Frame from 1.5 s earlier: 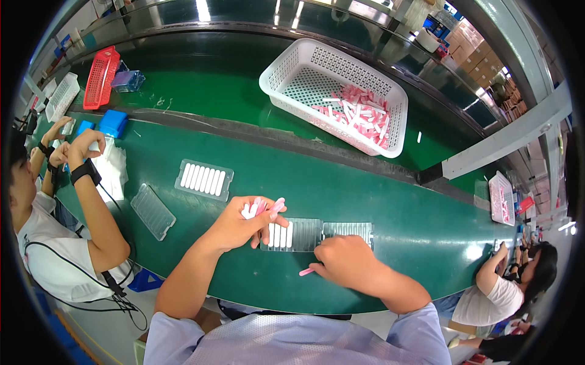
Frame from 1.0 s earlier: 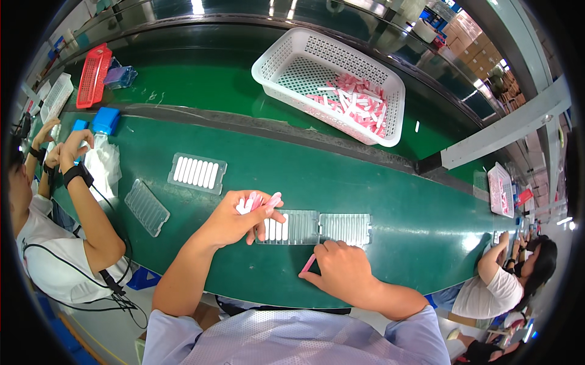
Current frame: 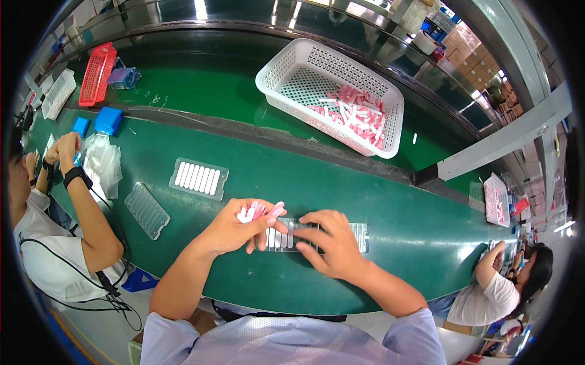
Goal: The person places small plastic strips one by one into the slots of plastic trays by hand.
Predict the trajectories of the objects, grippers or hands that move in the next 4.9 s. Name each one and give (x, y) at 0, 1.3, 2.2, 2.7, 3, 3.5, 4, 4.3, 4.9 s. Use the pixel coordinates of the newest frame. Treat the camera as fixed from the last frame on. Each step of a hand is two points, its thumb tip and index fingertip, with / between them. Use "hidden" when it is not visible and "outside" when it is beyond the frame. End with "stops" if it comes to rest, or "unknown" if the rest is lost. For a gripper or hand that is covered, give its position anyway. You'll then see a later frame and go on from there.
bunch of pink and white strips: (258, 213) (262, 233) (266, 230) (266, 221) (263, 219) (265, 223) (260, 220) (254, 214) (278, 249)
pink and white plastic strip: hidden hidden hidden (320, 193) (312, 235) stops
pink and white plastic strip: hidden hidden hidden hidden hidden (292, 224) (330, 235) (329, 240) (329, 240)
left hand: (275, 217)/(284, 214) (284, 243)/(296, 236) (284, 238)/(295, 231) (283, 224)/(290, 223) (282, 221)/(290, 221) (284, 226)/(292, 226) (282, 226)/(290, 223) (276, 220)/(284, 217) (305, 255)/(314, 250)
right hand: (299, 249)/(301, 231) (313, 217)/(311, 214) (329, 201)/(326, 200) (335, 190)/(330, 192) (320, 236)/(317, 231) (306, 225)/(304, 212) (331, 235)/(325, 223) (329, 239)/(319, 217) (343, 212)/(341, 215)

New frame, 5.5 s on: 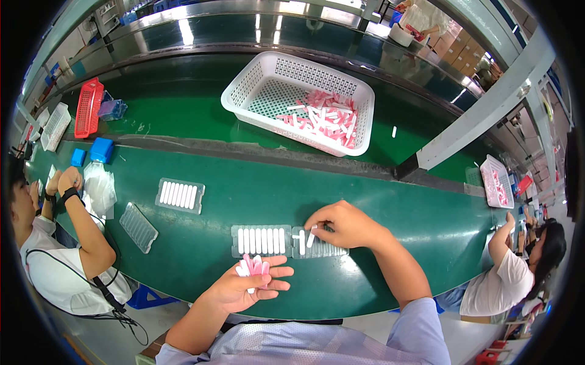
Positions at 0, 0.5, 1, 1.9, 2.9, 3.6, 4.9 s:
bunch of pink and white strips: (253, 268) (261, 270) (255, 271) (267, 275) (295, 256) (286, 257) (284, 265)
pink and white plastic strip: hidden hidden hidden hidden (337, 217) (318, 240) (319, 241)
left hand: (266, 275)/(281, 259) (278, 278)/(290, 262) (274, 280)/(285, 264) (287, 284)/(298, 269) (313, 258)/(326, 255) (302, 265)/(315, 259) (298, 275)/(312, 268)
right hand: (316, 235)/(311, 227) (301, 249)/(297, 235) (327, 239)/(326, 237) (286, 272)/(285, 258) (341, 216)/(343, 206) (322, 241)/(321, 218) (339, 209)/(337, 211)

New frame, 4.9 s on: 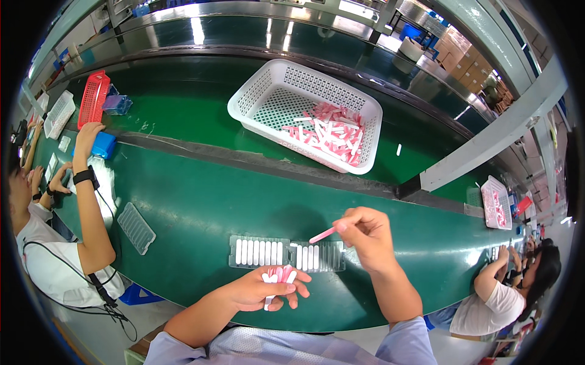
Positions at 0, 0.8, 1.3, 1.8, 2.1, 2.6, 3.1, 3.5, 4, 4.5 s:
bunch of pink and white strips: (279, 276) (285, 345) (274, 299) (279, 293) (285, 299) (281, 294) (284, 292) (275, 287) (283, 292) (286, 294)
pink and white plastic strip: (323, 235) (340, 229) (324, 255) stops
pink and white plastic strip: hidden hidden hidden hidden hidden (295, 292) (304, 289) (332, 253) stops
left hand: (293, 287)/(307, 281) (297, 356)/(303, 354) (284, 313)/(295, 299) (291, 304)/(304, 294) (299, 310)/(311, 299) (296, 300)/(307, 294) (299, 299)/(309, 296) (289, 293)/(298, 293) (296, 299)/(306, 299) (298, 300)/(305, 306)
right hand: (338, 227)/(336, 229) (356, 225)/(351, 226) (325, 253)/(330, 250) (321, 256)/(325, 235) (304, 299)/(304, 288) (302, 293)/(301, 290) (314, 278)/(310, 280) (336, 268)/(335, 252) (329, 283)/(321, 262) (332, 255)/(334, 253)

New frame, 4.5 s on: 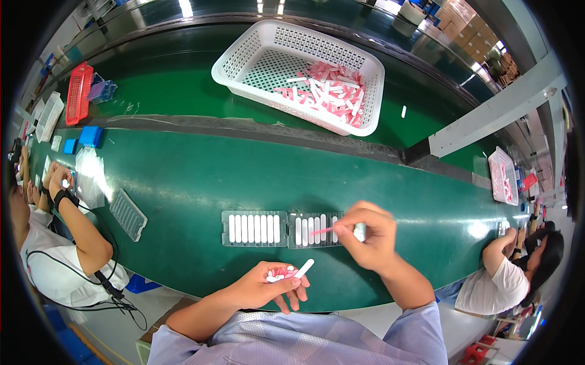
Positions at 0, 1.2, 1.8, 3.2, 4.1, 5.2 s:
clear slotted plastic tray: (128, 215) (128, 215) (128, 215) (128, 215) (129, 220) (207, 264)
bunch of pink and white strips: (286, 273) (275, 275) (307, 260) (253, 232) (129, 231) (261, 240)
pink and white plastic strip: (304, 268) (335, 235) (351, 212) (337, 228) hidden hidden
left hand: (299, 280)/(308, 285) (293, 281)/(300, 282) (300, 262)/(320, 232) (277, 240)/(283, 231) (132, 224)/(127, 209) (275, 253)/(271, 226)
right hand: (334, 230)/(337, 227) (349, 236)/(344, 227) (359, 216)/(355, 211) (344, 233)/(345, 207) (341, 244)/(344, 241) (338, 248)/(341, 211)

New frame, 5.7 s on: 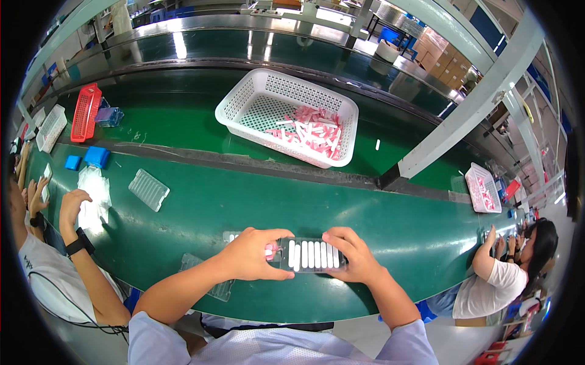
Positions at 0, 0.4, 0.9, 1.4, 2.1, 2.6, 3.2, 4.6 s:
clear slotted plastic tray: (252, 245) (252, 245) (252, 245) (252, 245) (255, 246) (226, 233) (126, 217) (126, 217)
clear slotted plastic tray: (314, 255) (308, 266) (292, 267) (289, 260) (312, 246) (304, 241) (183, 230) (165, 224)
clear slotted plastic tray: (207, 277) (207, 277) (207, 277) (207, 277) (207, 277) (207, 277) (207, 277) (284, 232)
clear slotted plastic tray: (149, 190) (149, 190) (149, 190) (149, 190) (149, 190) (149, 190) (149, 190) (333, 238)
bunch of pink and white strips: (271, 250) (258, 259) (232, 222) (227, 220) (255, 254) (226, 240) (170, 285) (247, 234)
left hand: (291, 275)/(293, 238) (283, 286)/(291, 247) (269, 252)/(265, 225) (263, 240)/(259, 227) (259, 267)/(261, 233) (230, 253)/(236, 221) (192, 299)/(180, 262) (271, 246)/(255, 223)
right hand: (322, 270)/(323, 237) (326, 280)/(296, 261) (304, 282)/(271, 265) (300, 274)/(266, 262) (331, 246)/(305, 228) (318, 262)/(317, 230) (195, 249)/(196, 218) (344, 256)/(346, 250)

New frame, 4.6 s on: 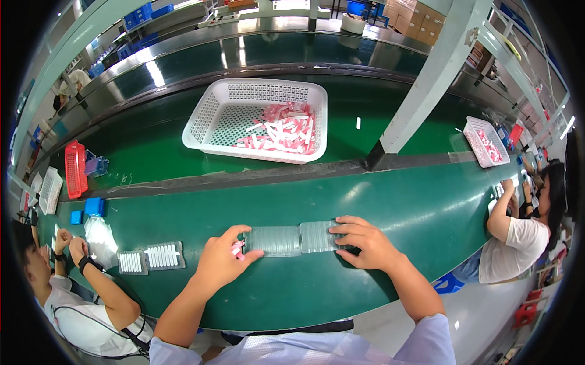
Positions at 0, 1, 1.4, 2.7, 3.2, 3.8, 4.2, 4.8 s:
bunch of pink and white strips: (239, 249) (240, 260) (239, 259) (218, 241) (235, 252) (227, 244) (229, 247) (229, 249)
pink and white plastic strip: hidden hidden (251, 254) (256, 244) hidden hidden hidden (255, 242)
pink and white plastic strip: hidden hidden hidden hidden (251, 221) (260, 239) stops
left hand: (264, 256)/(245, 236) (252, 266)/(269, 257) (248, 261)/(267, 253) (226, 244)/(237, 224) (242, 256)/(258, 241) (234, 249)/(247, 232) (236, 252)/(249, 235) (238, 256)/(252, 241)
right hand: (342, 251)/(342, 245) (251, 264)/(239, 247) (256, 257)/(252, 247) (267, 264)/(260, 249) (257, 220)/(255, 218) (262, 238)/(261, 234) (256, 233)/(250, 216) (268, 221)/(270, 223)

